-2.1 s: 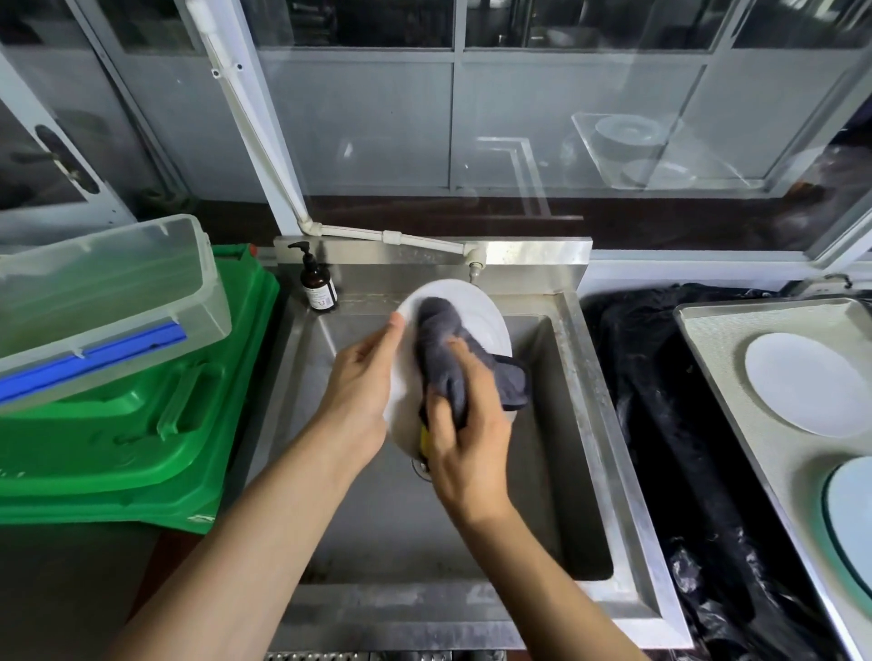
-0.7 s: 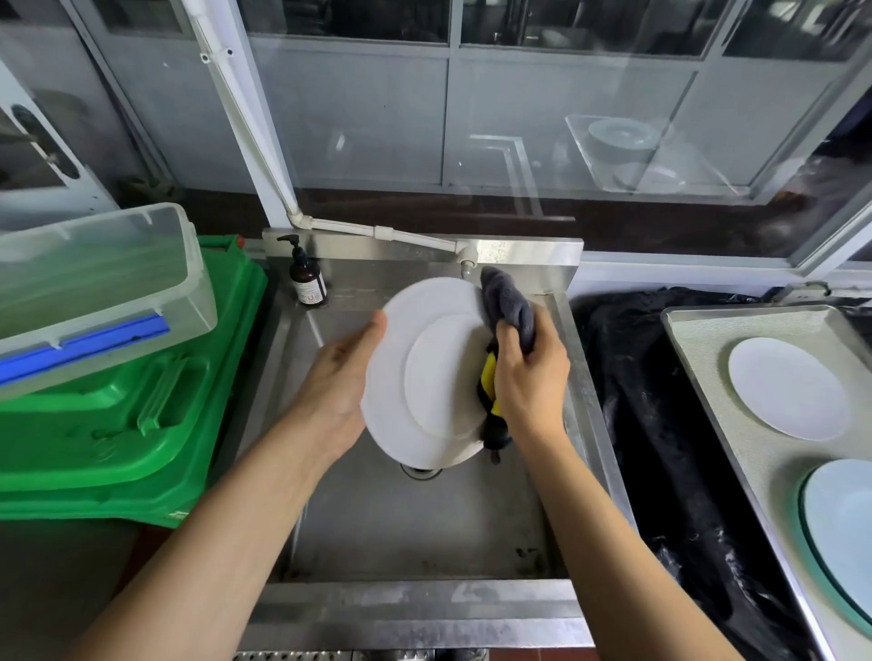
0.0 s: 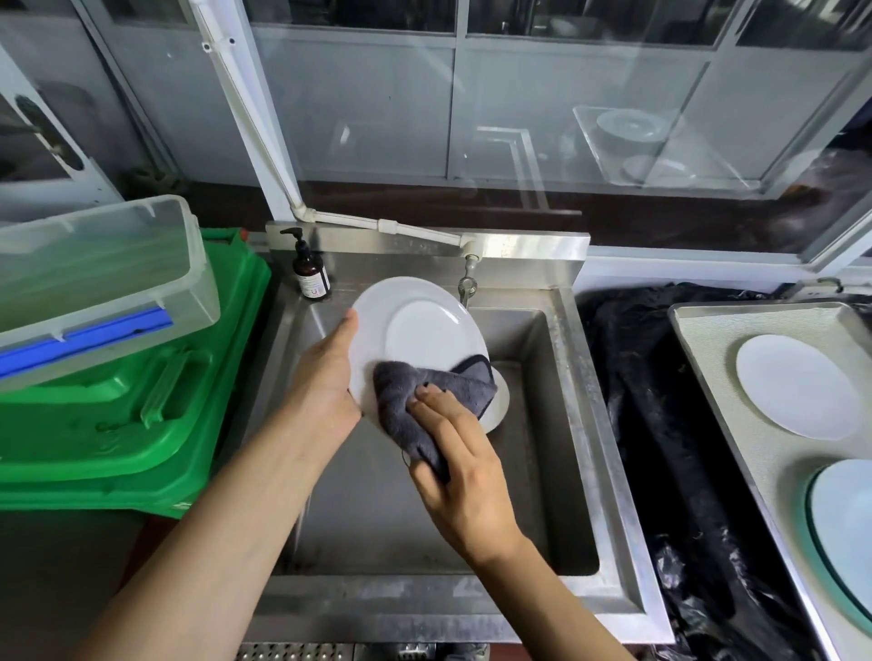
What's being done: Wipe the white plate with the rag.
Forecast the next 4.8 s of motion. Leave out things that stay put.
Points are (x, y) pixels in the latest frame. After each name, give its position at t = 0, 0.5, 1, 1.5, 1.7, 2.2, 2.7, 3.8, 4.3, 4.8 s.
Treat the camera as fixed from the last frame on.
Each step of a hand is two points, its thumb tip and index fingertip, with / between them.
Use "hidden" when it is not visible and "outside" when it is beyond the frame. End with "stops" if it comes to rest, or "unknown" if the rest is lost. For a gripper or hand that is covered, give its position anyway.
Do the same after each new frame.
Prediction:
small white plate: (417, 354) (433, 372) (467, 416) (498, 430) (508, 418) (515, 443) (550, 417) (787, 410) (789, 390) (786, 389)
gray and yellow rag: (426, 403) (497, 395) (554, 447) (602, 507) (606, 506) (614, 529) stops
left hand: (355, 308)/(375, 324) (385, 320)/(402, 323) (446, 353)/(455, 362) (491, 372)/(496, 383) (516, 377)/(504, 415) (574, 470)/(558, 471) (523, 409)/(525, 382) (764, 375)/(779, 366) (759, 362)/(776, 357) (771, 371)/(789, 365)
right hand: (420, 448)/(415, 402) (508, 400)/(510, 368) (571, 441)/(574, 422) (600, 504)/(633, 481) (606, 470)/(622, 457) (592, 440)/(587, 459) (641, 459)/(624, 456) outside outside outside/(857, 407)

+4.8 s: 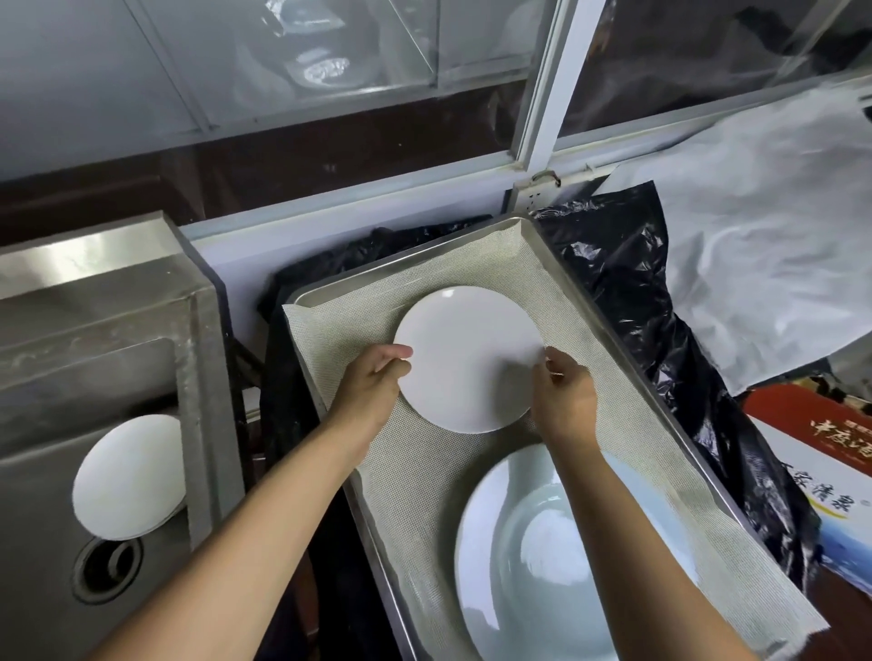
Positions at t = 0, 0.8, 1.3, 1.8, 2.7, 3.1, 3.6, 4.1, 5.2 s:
small white plate: (131, 476) (131, 476) (131, 476) (131, 476) (131, 478) (119, 486) (23, 581) outside outside
gray and yellow rag: (258, 653) (258, 653) (258, 653) (258, 653) (258, 653) (258, 653) (258, 653) (258, 653) (258, 617)
left hand: (403, 366)/(415, 354) (151, 580)/(176, 567) outside outside (71, 520)/(81, 494) (59, 528)/(61, 495) outside outside outside
right hand: (541, 366)/(531, 366) (284, 520)/(269, 492) outside outside (196, 468)/(199, 456) (190, 481)/(190, 467) (105, 553)/(110, 536) (60, 610)/(61, 618) outside/(191, 627)

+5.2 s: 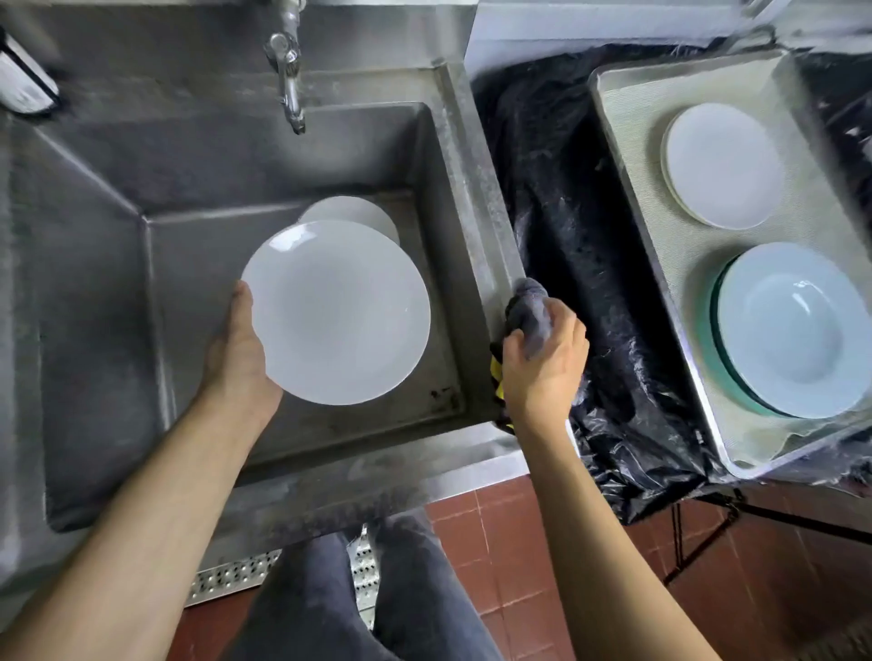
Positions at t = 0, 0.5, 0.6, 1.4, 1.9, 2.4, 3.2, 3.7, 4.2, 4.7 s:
small white plate: (335, 312) (368, 333) (369, 323) (292, 236) (212, 219) (181, 189) (129, 146) (146, 117) (159, 150) (152, 172)
gray and yellow rag: (522, 341) (527, 336) (534, 310) (324, 183) (331, 162) (301, 170) (357, 188) (218, 271) (210, 250) (220, 147)
left hand: (247, 278)/(277, 285) (265, 277)/(293, 285) (259, 263)/(288, 270) (126, 124)/(199, 146) (27, 67)/(114, 109) outside/(84, 60) outside outside outside/(22, 94) outside
right hand: (515, 337)/(542, 307) (531, 340)/(549, 315) (536, 322)/(561, 285) (264, 207)/(279, 99) (269, 162)/(284, 54) (239, 144)/(258, 51) (316, 179)/(345, 108) (142, 333)/(72, 222) (104, 326)/(55, 211) (127, 141)/(115, 16)

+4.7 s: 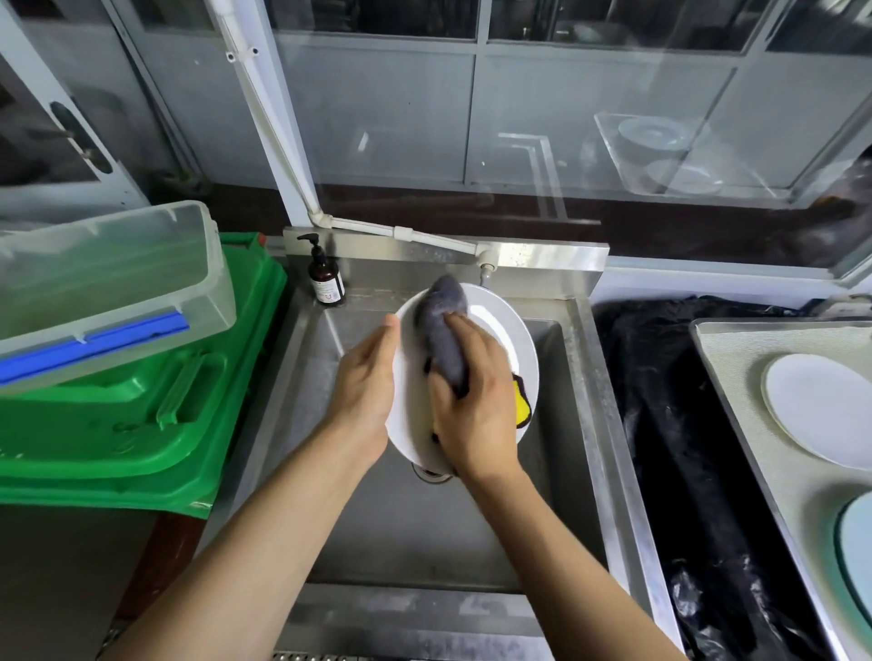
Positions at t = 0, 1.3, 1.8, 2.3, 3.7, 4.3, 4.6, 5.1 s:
small white plate: (459, 379) (454, 366) (438, 373) (435, 352) (452, 389) (436, 384) (443, 341) (428, 334)
gray and yellow rag: (458, 354) (428, 431) (503, 400) (435, 401) (533, 375) (461, 341) (428, 348) (465, 394)
left hand: (394, 315)/(418, 328) (390, 309)/(412, 325) (374, 304)/(399, 318) (374, 295)/(394, 310) (415, 330)/(429, 331) (433, 323)/(454, 324) (411, 318)/(430, 320) (367, 288)/(394, 298)
right hand: (451, 364)/(460, 318) (408, 458)/(410, 398) (484, 423)/(492, 378) (430, 429)/(428, 378) (543, 350)/(541, 335) (460, 325)/(466, 295) (425, 359)/(434, 319) (468, 403)/(472, 372)

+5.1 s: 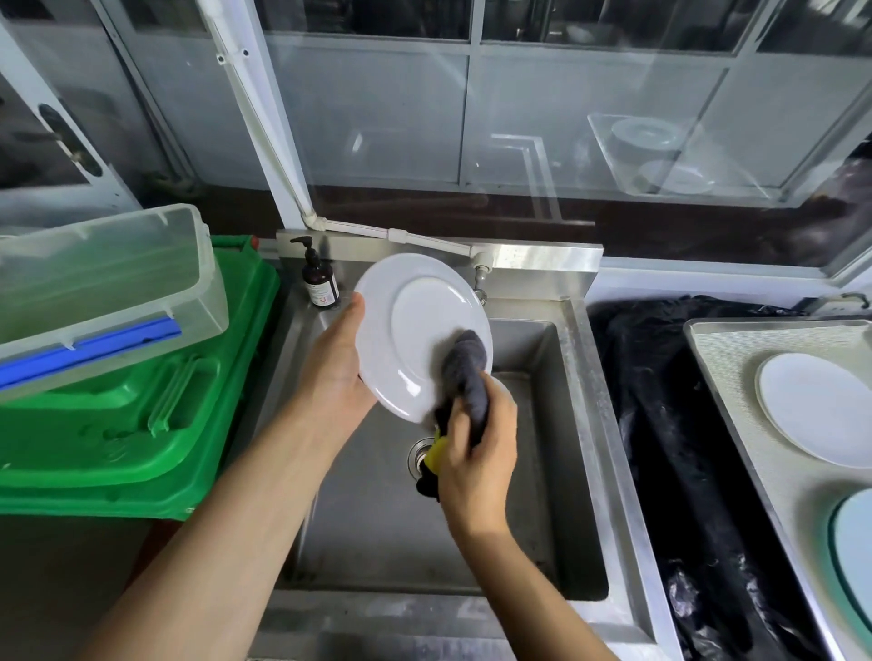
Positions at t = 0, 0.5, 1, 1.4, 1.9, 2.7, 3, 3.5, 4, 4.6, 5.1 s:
small white plate: (422, 338) (431, 355) (435, 368) (438, 375) (442, 344) (436, 384) (443, 377) (458, 358) (460, 381) (503, 448) (555, 409)
gray and yellow rag: (459, 398) (441, 367) (487, 353) (494, 353) (420, 371) (463, 355) (445, 380) (440, 410) (534, 434) (625, 498) (669, 516)
left hand: (360, 292)/(387, 302) (386, 314)/(409, 320) (402, 324)/(421, 327) (419, 325)/(432, 324) (387, 306)/(417, 325) (403, 330)/(421, 336) (396, 329)/(417, 335) (404, 317)/(423, 331) (410, 332)/(424, 331) (475, 393)/(472, 395) (548, 420)/(546, 424)
right hand: (463, 407)/(466, 376) (437, 378)/(444, 341) (498, 344)/(503, 318) (513, 334)/(511, 313) (413, 414)/(414, 369) (484, 356)/(485, 326) (442, 398)/(439, 355) (428, 449)/(424, 407) (542, 436)/(544, 410) (610, 519)/(601, 486) (609, 413)/(585, 429)

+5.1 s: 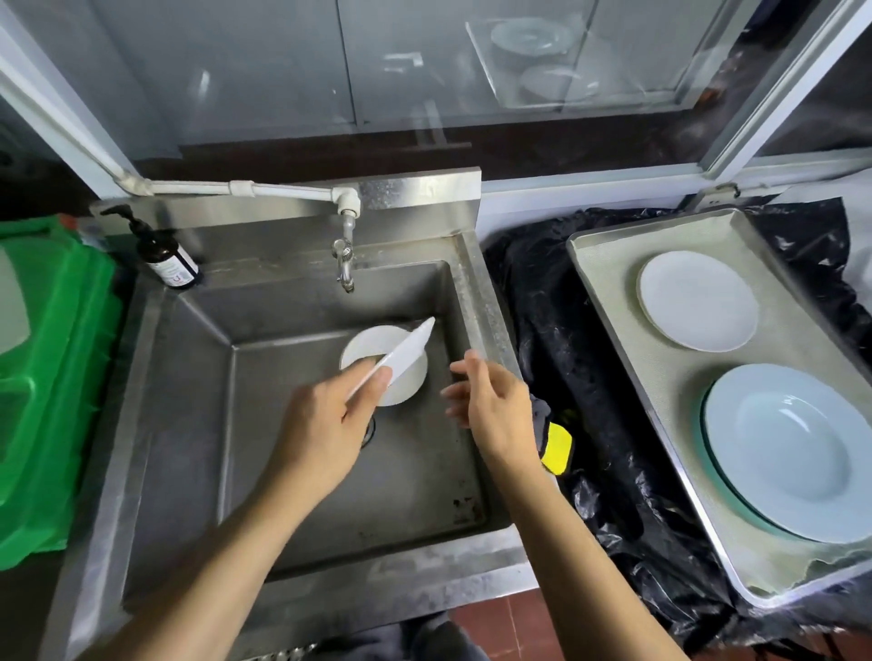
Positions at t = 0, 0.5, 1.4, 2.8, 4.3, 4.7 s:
small white plate: (396, 360) (369, 407) (632, 329) (738, 283) (638, 296) hidden
left hand: (384, 375)/(393, 377) (408, 462)/(420, 434) (545, 307)/(553, 291) (678, 299)/(686, 288) (339, 413)/(356, 401) (333, 412)/(342, 395)
right hand: (469, 350)/(451, 371) (461, 411)/(444, 411) (689, 351)/(691, 345) (771, 308)/(756, 312) (426, 423)/(413, 409) (414, 399)/(406, 390)

